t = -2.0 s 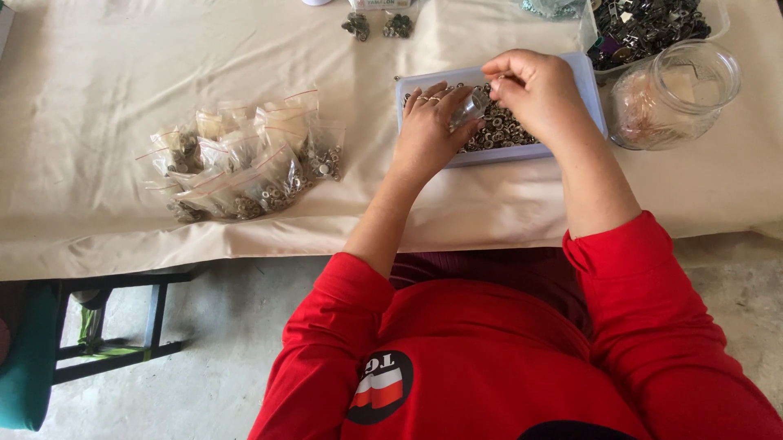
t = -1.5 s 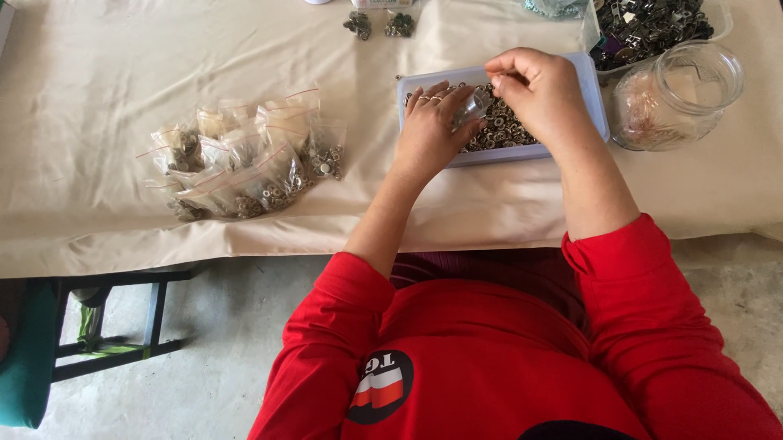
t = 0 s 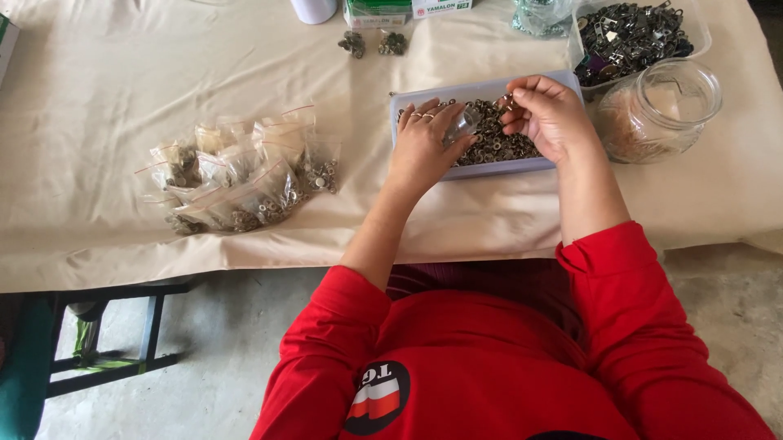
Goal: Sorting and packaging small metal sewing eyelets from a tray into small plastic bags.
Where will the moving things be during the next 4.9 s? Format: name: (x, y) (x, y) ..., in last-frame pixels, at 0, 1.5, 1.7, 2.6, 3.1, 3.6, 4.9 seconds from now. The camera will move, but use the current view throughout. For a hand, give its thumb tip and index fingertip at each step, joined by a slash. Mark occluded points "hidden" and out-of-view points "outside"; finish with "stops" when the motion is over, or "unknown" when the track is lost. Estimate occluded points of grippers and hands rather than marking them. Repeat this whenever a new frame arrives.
right hand: (514, 95)/(510, 89) (494, 105)/(478, 103) (495, 105)/(485, 101) (508, 101)/(500, 96) (486, 101)/(481, 96) (483, 102)/(477, 95) (480, 106)/(471, 102)

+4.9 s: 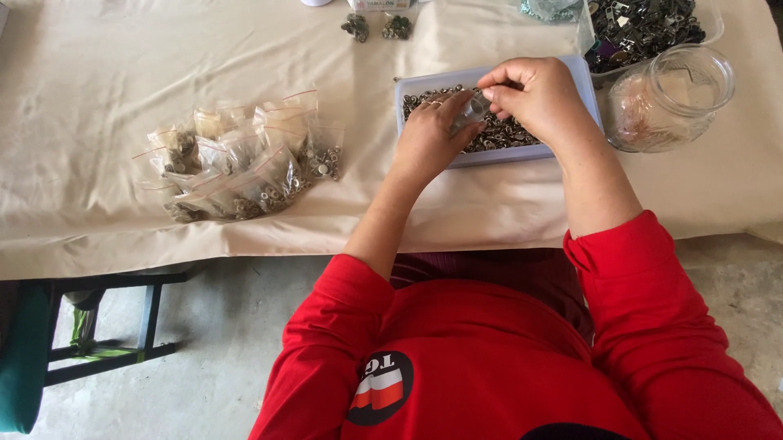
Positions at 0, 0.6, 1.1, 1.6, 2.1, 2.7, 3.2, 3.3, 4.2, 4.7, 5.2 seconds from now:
left hand: (482, 127)/(468, 92) (487, 118)/(483, 91) stops
right hand: (490, 91)/(481, 87) (506, 78)/(488, 69) (498, 91)/(472, 72) (495, 87)/(473, 86) (497, 94)/(469, 88) (506, 82)/(493, 74) (510, 121)/(507, 111) (510, 118)/(507, 109) (488, 85)/(492, 84) (484, 84)/(490, 84) (501, 93)/(495, 86)

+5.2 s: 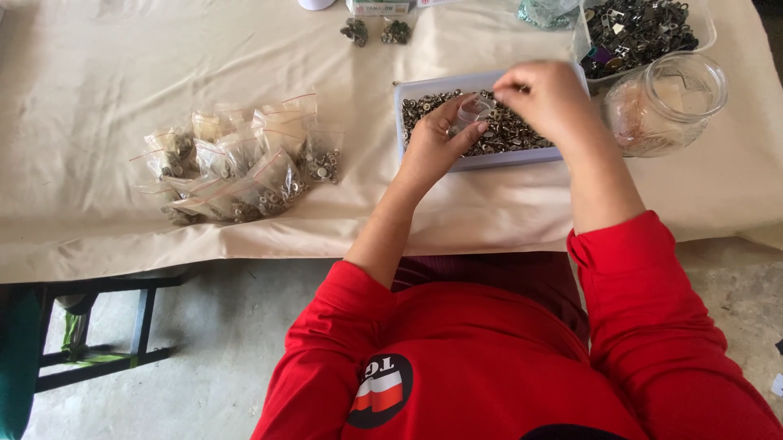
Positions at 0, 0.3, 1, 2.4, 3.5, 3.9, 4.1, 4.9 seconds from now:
right hand: (497, 98)/(492, 91) (492, 129)/(489, 123) (490, 95)/(479, 90) (521, 82)/(521, 84) (488, 87)/(492, 87) stops

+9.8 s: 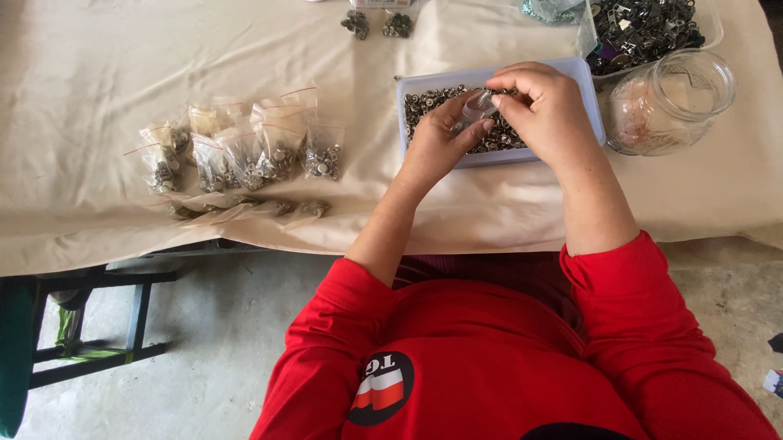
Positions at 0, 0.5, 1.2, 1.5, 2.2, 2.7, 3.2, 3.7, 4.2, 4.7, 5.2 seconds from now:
right hand: (499, 97)/(490, 84) (483, 137)/(485, 127) (492, 121)/(486, 115) (506, 101)/(504, 86) (494, 92)/(503, 83) (492, 94)/(500, 86) (493, 93)/(502, 86) (492, 92)/(498, 86) (488, 89)/(492, 85) (496, 88)/(497, 86) (490, 98)/(485, 91)

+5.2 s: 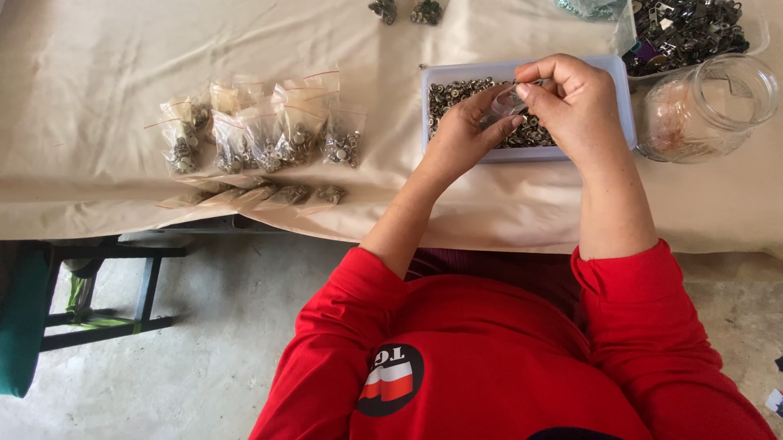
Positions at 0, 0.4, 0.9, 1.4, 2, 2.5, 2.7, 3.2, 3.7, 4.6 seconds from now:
small clear zip bag: (507, 104) (468, 83) (356, 89) (350, 89) (350, 89) (350, 89) (350, 89) (350, 89) (350, 89) hidden
zip bag filled with eyelets: (328, 193) (328, 193) (328, 193) (328, 193) (333, 192) (345, 133) (385, 132) (391, 114) stops
zip bag filled with eyelets: (291, 193) (291, 193) (291, 193) (291, 193) (291, 193) (291, 193) (291, 193) (291, 193) (284, 194) (375, 124)
left hand: (519, 121)/(517, 85) (480, 91)/(479, 59) (357, 64)/(366, 46) (339, 54)/(330, 9) (314, 214)/(324, 194) (345, 132)/(351, 131) (382, 106)/(385, 107) (256, 150)/(250, 118) (254, 200)/(261, 181) (363, 95)/(367, 86)
right hand: (524, 88)/(520, 80) (575, 115)/(580, 98) (587, 165)/(585, 155) (590, 170)/(586, 157) (594, 171)/(589, 160) (590, 172)/(584, 163) (590, 172)/(584, 162) (588, 172)/(578, 159) (589, 171)/(580, 159) (594, 173)/(580, 161)

